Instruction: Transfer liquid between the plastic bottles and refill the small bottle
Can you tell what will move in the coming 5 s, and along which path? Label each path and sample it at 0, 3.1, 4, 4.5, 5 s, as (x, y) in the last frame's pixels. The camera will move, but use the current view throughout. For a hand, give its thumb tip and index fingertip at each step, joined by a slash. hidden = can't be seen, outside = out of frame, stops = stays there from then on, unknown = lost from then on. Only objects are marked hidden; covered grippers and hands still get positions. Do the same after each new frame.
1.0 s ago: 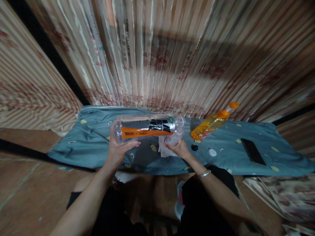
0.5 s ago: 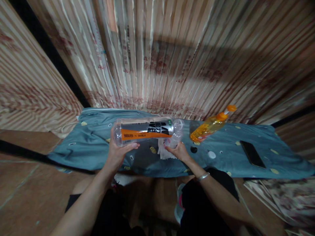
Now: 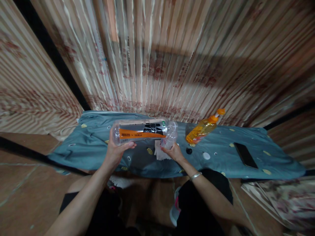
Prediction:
left hand: (136, 142)/(122, 124) (135, 144)/(126, 132) (134, 144)/(124, 132) stops

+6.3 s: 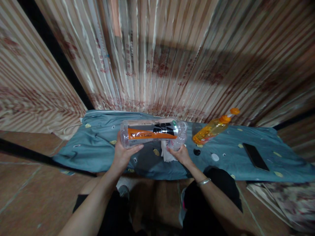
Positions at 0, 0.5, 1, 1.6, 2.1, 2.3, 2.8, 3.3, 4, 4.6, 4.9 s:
right hand: (167, 148)/(171, 144) (167, 147)/(171, 144) (167, 148)/(171, 144) (167, 147)/(171, 144) (167, 147)/(171, 144) (167, 147)/(171, 143) (167, 147)/(171, 144) (167, 148)/(171, 144) (168, 148)/(174, 141) (171, 145)/(176, 137) (171, 145)/(175, 137)

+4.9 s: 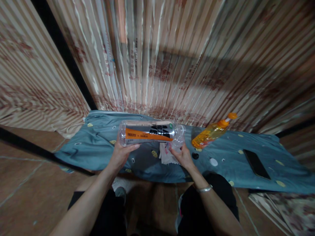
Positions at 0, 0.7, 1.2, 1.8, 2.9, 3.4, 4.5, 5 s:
left hand: (141, 145)/(131, 131) (140, 143)/(131, 125) (141, 144)/(132, 126) (141, 144)/(132, 125) (140, 145)/(130, 125) (141, 146)/(128, 125) (142, 147)/(130, 126) (142, 146)/(130, 125)

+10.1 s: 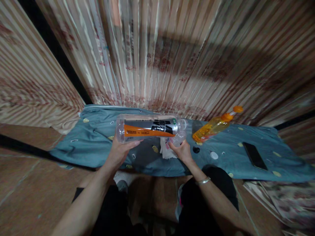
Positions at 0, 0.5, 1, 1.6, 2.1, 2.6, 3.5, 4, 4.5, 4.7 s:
left hand: (143, 141)/(132, 122) (143, 142)/(132, 122) (144, 142)/(133, 121) (143, 142)/(132, 121) (141, 141)/(132, 126) (142, 141)/(133, 127) (140, 142)/(131, 128) (140, 144)/(130, 129) unknown

